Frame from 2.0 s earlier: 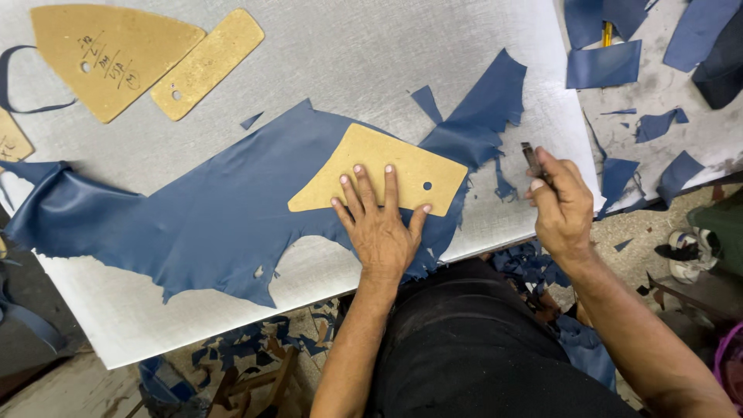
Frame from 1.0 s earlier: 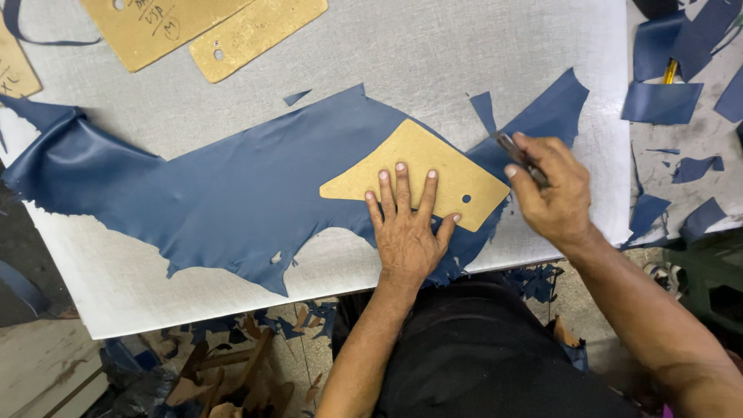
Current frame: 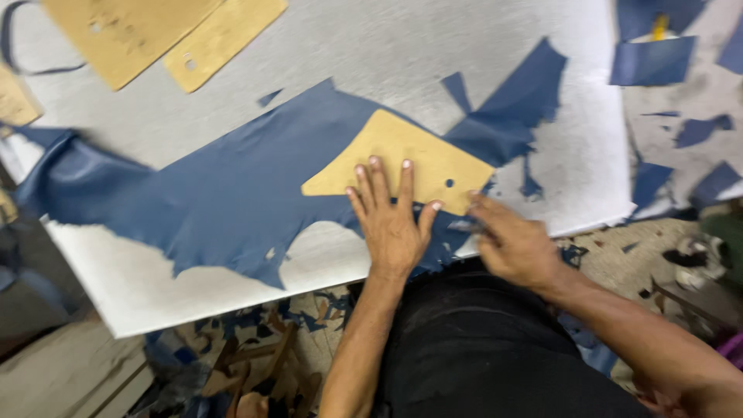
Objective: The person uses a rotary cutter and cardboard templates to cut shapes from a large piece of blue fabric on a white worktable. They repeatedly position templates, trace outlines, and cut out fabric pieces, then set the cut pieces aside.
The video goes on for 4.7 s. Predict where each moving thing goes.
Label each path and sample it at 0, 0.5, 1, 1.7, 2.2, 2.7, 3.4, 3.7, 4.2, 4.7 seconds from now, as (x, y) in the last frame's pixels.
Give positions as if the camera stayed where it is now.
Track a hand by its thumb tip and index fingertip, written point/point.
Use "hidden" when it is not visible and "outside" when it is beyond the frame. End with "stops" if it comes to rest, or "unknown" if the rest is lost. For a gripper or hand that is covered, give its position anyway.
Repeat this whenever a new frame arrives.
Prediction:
metal cutting knife: (467, 228) (372, 161) (365, 150) (424, 141) (527, 225) (517, 214) (525, 272) (377, 257) (337, 237) (415, 215)
curved tapering cardboard template: (403, 164) (396, 180) (389, 193) (397, 177) (429, 199) (429, 194) (467, 194) (441, 186) (431, 183) (431, 182)
left hand: (437, 208)/(403, 169) (429, 215)/(376, 177) (424, 218)/(374, 173) (442, 215)/(407, 150) (463, 222)/(464, 174) (469, 215)/(512, 185) (465, 204)/(485, 202) (387, 183)/(410, 179) (366, 177)/(412, 171) (373, 192)/(420, 173)
right hand: (482, 233)/(474, 205) (391, 168)/(371, 157) (380, 162)/(347, 151) (456, 173)/(437, 142) (526, 241)/(531, 213) (507, 236)/(519, 212) (532, 291)/(532, 273) (379, 273)/(381, 245) (343, 262)/(341, 234) (415, 235)/(400, 214)

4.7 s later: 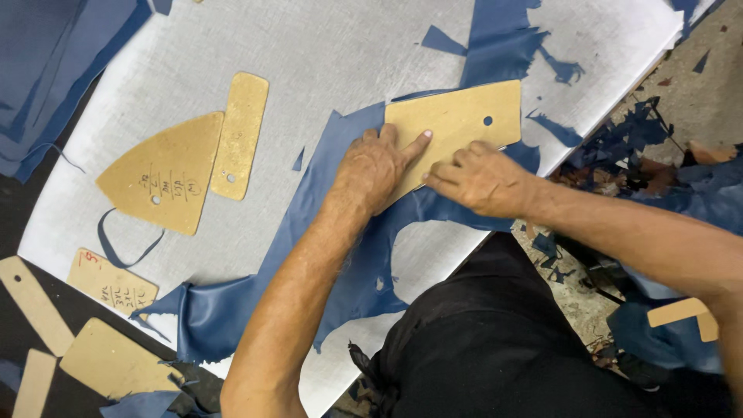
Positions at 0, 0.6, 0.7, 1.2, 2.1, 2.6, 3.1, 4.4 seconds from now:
metal cutting knife: (447, 172) (521, 135) (540, 129) (540, 164) (576, 121) (217, 3) outside (315, 67)
curved tapering cardboard template: (443, 134) (484, 111) (506, 108) (583, 158) hidden hidden hidden hidden
curved blue leather cutout: hidden hidden hidden hidden (426, 101) (284, 159) (301, 152) (28, 56)
left hand: (397, 173)/(429, 132) (403, 164)/(420, 127) (406, 162)/(407, 123) (419, 158)/(416, 123) (414, 114)/(406, 114) (261, 213)/(251, 204) (248, 207)/(256, 198) outside
right hand: (456, 190)/(432, 178) (513, 145)/(529, 118) (517, 139)/(526, 124) (530, 171)/(522, 166) (577, 124)/(574, 108) outside outside (328, 59)/(300, 41)

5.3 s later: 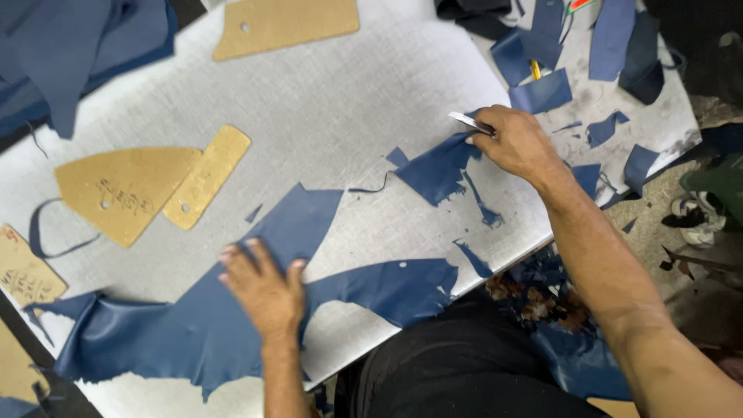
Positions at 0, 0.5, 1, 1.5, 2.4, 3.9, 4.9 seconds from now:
metal cutting knife: (474, 123) (502, 197) (463, 152) (468, 172) (507, 199) (434, 207) (453, 201)
narrow rounded cardboard template: (207, 176) (207, 176) (207, 176) (207, 176) (234, 163) (407, 184) (267, 137)
jagged blue leather offcut: (441, 166) (454, 240) (395, 201) stops
left hand: (303, 258)/(249, 238) (423, 249)/(419, 245) (345, 215)/(332, 220) (421, 254)/(389, 206) (220, 196)/(219, 180) (372, 196)/(401, 176) (283, 188)/(277, 160)
right hand: (476, 133)/(481, 122) (480, 217)/(480, 198) (452, 164)/(465, 157) (463, 194)/(474, 183) (495, 205)/(504, 195) (455, 217)/(437, 206) (463, 207)/(457, 197)

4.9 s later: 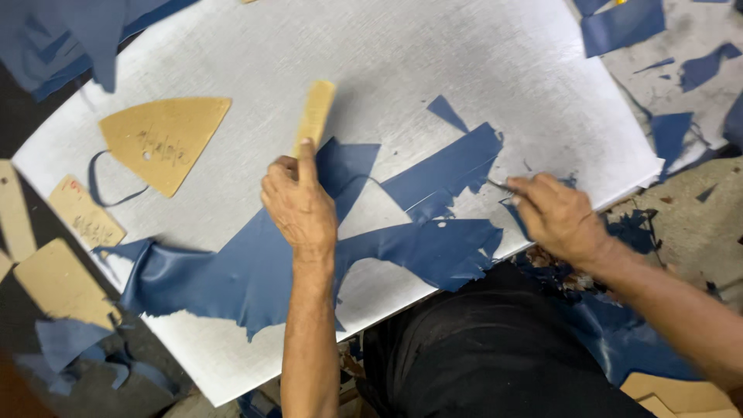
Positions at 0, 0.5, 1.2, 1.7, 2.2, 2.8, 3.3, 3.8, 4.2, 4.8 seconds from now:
metal cutting knife: (506, 187) (390, 186) (448, 173) (480, 68) (483, 214) outside (475, 144) (417, 212) (416, 205) (528, 139)
narrow rounded cardboard template: (313, 120) (247, 156) (247, 156) (247, 156) (247, 156) (263, 85) (283, 47) stops
long notched cardboard template: hidden hidden hidden hidden hidden outside (435, 80) (377, 177) (373, 185) (376, 188)
large blue leather sheet: (261, 267) (261, 267) (261, 267) (261, 267) (262, 231) (292, 271) stops
left hand: (332, 171)/(327, 142) (354, 181)/(350, 177) (350, 187)/(344, 187) (602, 341)/(632, 306) (325, 187)/(299, 156) (297, 154)/(270, 127) (216, 179)/(213, 159) (382, 254)/(364, 220) (359, 246)/(335, 213) (343, 246)/(313, 212)
right hand: (517, 193)/(511, 182) (413, 190)/(394, 177) (471, 166)/(470, 163) (485, 85)/(496, 66) (487, 214)/(486, 212) outside (432, 144)/(426, 143) (424, 216)/(412, 192) (429, 200)/(412, 176) (517, 151)/(515, 130)

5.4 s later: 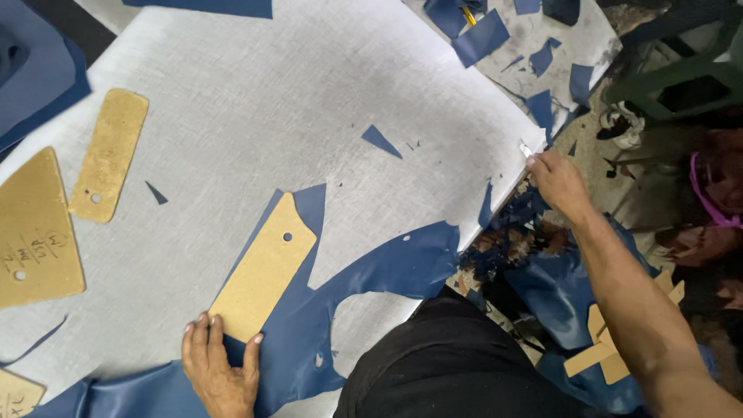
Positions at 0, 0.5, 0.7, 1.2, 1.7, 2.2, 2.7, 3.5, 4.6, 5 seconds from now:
metal cutting knife: (528, 154) (517, 151) (533, 148) (270, 336) (281, 319) (315, 286) (327, 242) (162, 298) (263, 227) (328, 219)
long notched cardboard template: (264, 268) (261, 236) (261, 236) (261, 236) (261, 236) (261, 236) (224, 281) (243, 272) (241, 280) (243, 267)
left hand: (260, 335)/(216, 318) (256, 336)/(204, 323) (255, 358)/(232, 340) (270, 379)/(272, 354) (273, 358)/(278, 349) (294, 343)/(271, 315) (278, 325)/(225, 302) (267, 338)/(224, 312) (241, 284)/(249, 237) (223, 277)/(235, 243)
right hand: (531, 161)/(532, 169) (515, 155)/(514, 171) (517, 153)/(526, 161) (270, 328)/(254, 331) (289, 314)/(270, 317) (318, 281)/(300, 272) (326, 240)/(314, 228) (163, 332)/(117, 330) (274, 247)/(267, 225) (309, 228)/(288, 223)

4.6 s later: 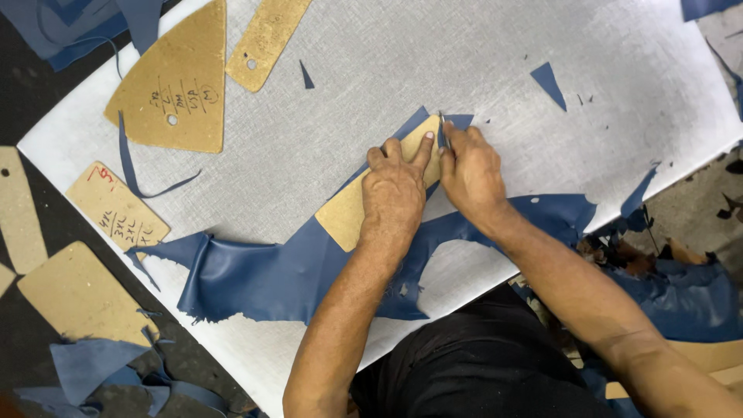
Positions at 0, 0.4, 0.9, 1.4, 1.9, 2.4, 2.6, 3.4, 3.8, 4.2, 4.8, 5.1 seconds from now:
metal cutting knife: (443, 130) (530, 138) (314, 222) (328, 235) (388, 189) (448, 168) (476, 153) (639, 366) (705, 208) outside (403, 177) (422, 70)
long notched cardboard template: (381, 183) (389, 170) (401, 152) (407, 143) (400, 149) (395, 177) (391, 185) (629, 289) hidden hidden hidden hidden
long notched blue leather cutout: hidden hidden hidden hidden hidden hidden outside outside outside outside (404, 81) (365, 123)
left hand: (404, 181)/(428, 136) (393, 168)/(415, 138) (336, 165)/(357, 154) (327, 161)/(353, 148) (324, 186)/(351, 145) (333, 205)/(356, 159) (343, 219)/(363, 169) (488, 212)/(504, 195) (393, 177)/(396, 161) (381, 180)/(379, 166) (361, 124)/(348, 108) (326, 141)/(292, 127)
right hand: (447, 155)/(448, 129) (502, 142)/(476, 132) (322, 232)/(314, 212) (337, 254)/(330, 232) (366, 215)/(346, 202) (445, 174)/(452, 136) (445, 168)/(462, 130) (656, 350)/(653, 350) (684, 171)/(686, 167) outside (403, 164)/(400, 169) (427, 101)/(424, 72)

